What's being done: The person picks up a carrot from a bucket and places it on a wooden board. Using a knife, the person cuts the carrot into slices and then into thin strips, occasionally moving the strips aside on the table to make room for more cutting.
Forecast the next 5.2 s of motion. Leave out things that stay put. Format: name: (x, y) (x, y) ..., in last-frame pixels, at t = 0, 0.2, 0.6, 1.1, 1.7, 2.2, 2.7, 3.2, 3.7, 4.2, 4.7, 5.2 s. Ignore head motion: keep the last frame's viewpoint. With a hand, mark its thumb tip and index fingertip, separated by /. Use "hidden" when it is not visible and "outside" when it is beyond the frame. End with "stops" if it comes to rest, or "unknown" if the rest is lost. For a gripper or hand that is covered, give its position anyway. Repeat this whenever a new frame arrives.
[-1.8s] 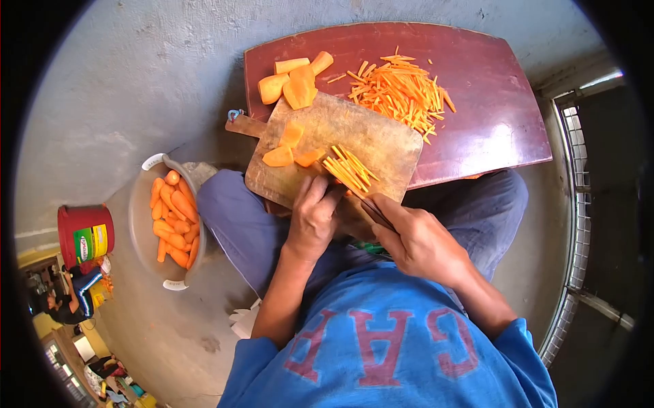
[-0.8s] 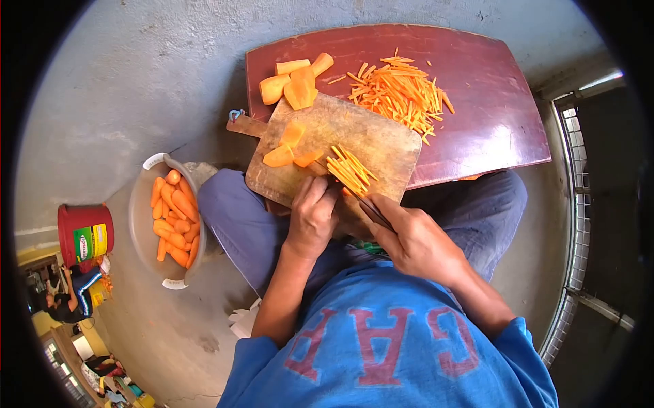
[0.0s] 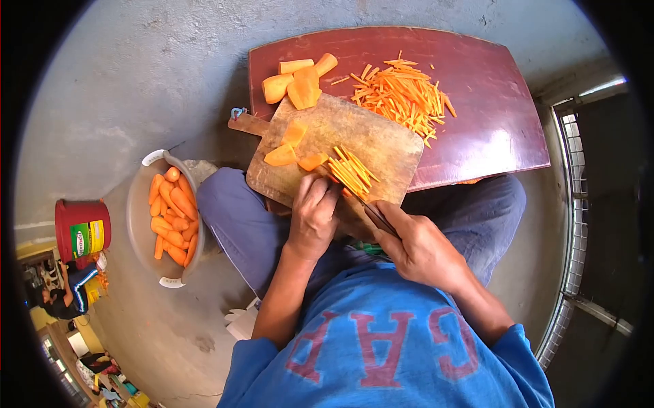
kitchen knife with dark blade: (360, 202) (354, 193) (351, 191) (354, 200) (358, 201) (362, 204) (374, 185) (367, 210) (414, 96) (383, 169) (383, 190) (369, 171)
bunch of thin carrot strips: (352, 170) (352, 170) (352, 170) (352, 170) (352, 170) (352, 170) (348, 178) (354, 171) (396, 95) hidden hidden hidden
narrow carrot slice: (312, 161) (312, 161) (312, 161) (312, 161) (312, 161) (312, 161) (326, 162) (305, 151) (334, 164) (343, 163) hidden hidden
left hand: (330, 200)/(340, 182) (330, 202)/(340, 182) (333, 197)/(340, 178) (329, 201)/(337, 188) (328, 199)/(338, 184) (330, 196)/(337, 183) (325, 183)/(324, 169) (294, 158)/(291, 153) (328, 174)/(325, 168) (333, 178)/(340, 162) (344, 185)/(351, 167) (342, 186)/(349, 170)
right hand: (376, 238)/(378, 216) (370, 231)/(372, 210) (369, 229)/(365, 202) (371, 237)/(373, 215) (374, 231)/(371, 210) (380, 232)/(372, 206) (396, 218)/(389, 199) (395, 242)/(385, 215) (429, 106)/(422, 108) (409, 206)/(402, 170) (401, 229)/(399, 197) (386, 205)/(379, 180)

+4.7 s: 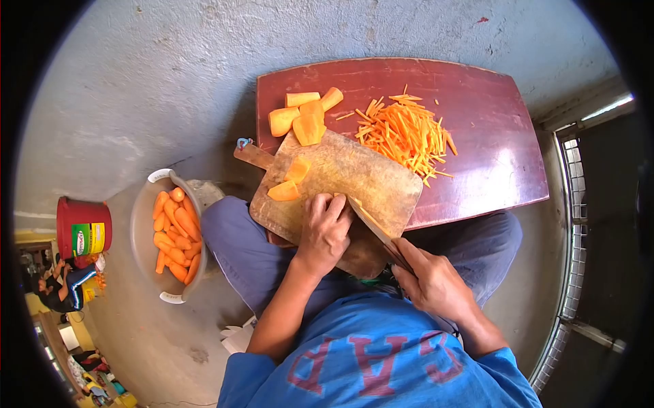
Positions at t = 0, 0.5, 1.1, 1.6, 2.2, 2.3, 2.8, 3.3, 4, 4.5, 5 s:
kitchen knife with dark blade: (380, 234) (367, 216) (357, 217) (351, 221) (374, 234) (366, 234) (374, 182) (386, 191) (363, 201) (375, 226) (367, 220)
thick tapered carrot slice: (284, 191) (284, 191) (284, 191) (284, 191) (284, 191) (284, 191) (287, 188) (287, 194) (323, 198) (349, 201) (345, 208)
left hand: (344, 224)/(352, 207) (342, 224)/(349, 209) (334, 222)/(342, 205) (330, 217)/(332, 214) (346, 205)/(349, 174) (343, 189)/(346, 161) (299, 190)/(289, 169) (294, 204)/(287, 177) (363, 231)/(363, 211) (348, 223)/(353, 201) (335, 220)/(342, 199)
right hand: (395, 271)/(394, 241) (381, 248)/(377, 225) (373, 252)/(370, 224) (367, 249)/(359, 220) (383, 269)/(378, 240) (382, 272)/(377, 242) (397, 202)/(390, 185) (404, 222)/(400, 197) (384, 231)/(377, 209) (392, 259)/(393, 235) (385, 250)/(384, 230)

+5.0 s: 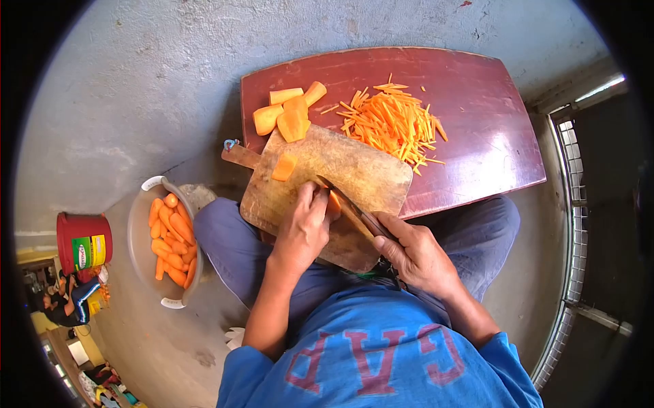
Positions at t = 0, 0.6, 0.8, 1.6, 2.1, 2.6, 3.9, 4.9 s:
kitchen knife with dark blade: (355, 212) (354, 217) (343, 210) (342, 210) (346, 219) (338, 208) (333, 207) (345, 225)
left hand: (325, 214)/(330, 193) (323, 211)/(328, 189) (320, 212)/(327, 190) (323, 210)/(326, 193) (318, 212)/(324, 193) (315, 214)/(324, 195) (314, 213)/(321, 201) (314, 214)/(320, 203)
right hand: (375, 242)/(373, 221) (371, 250)/(365, 222) (365, 241)/(361, 218) (360, 239)/(355, 214) (362, 246)/(358, 223) (359, 242)/(355, 216) (354, 233)/(345, 206) (359, 251)/(358, 221)

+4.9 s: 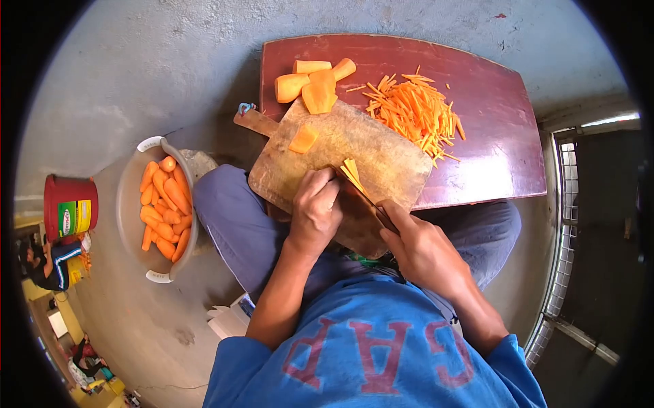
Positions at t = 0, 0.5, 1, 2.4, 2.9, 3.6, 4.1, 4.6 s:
kitchen knife with dark blade: (370, 206) (356, 189) (363, 199) (360, 198) (358, 200) (371, 197) (368, 210) (359, 201)
right hand: (383, 235)/(384, 204) (374, 225)/(373, 189) (382, 236)/(377, 189) (381, 241)/(376, 202) (376, 236)/(370, 194) (394, 235)/(389, 197) (386, 248)/(382, 209) (378, 233)/(374, 194)

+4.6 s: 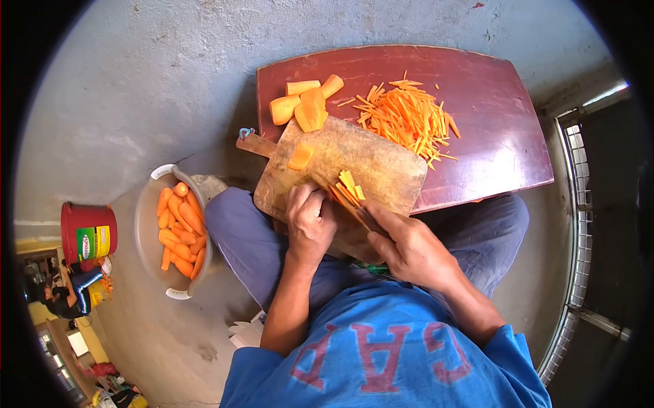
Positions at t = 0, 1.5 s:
kitchen knife with dark blade: (352, 209) (384, 198)
flat oblong carrot slice: (300, 156) (343, 197)
left hand: (325, 197)/(328, 193) (338, 199)/(333, 184)
right hand: (372, 238)/(365, 201) (402, 230)/(397, 195)

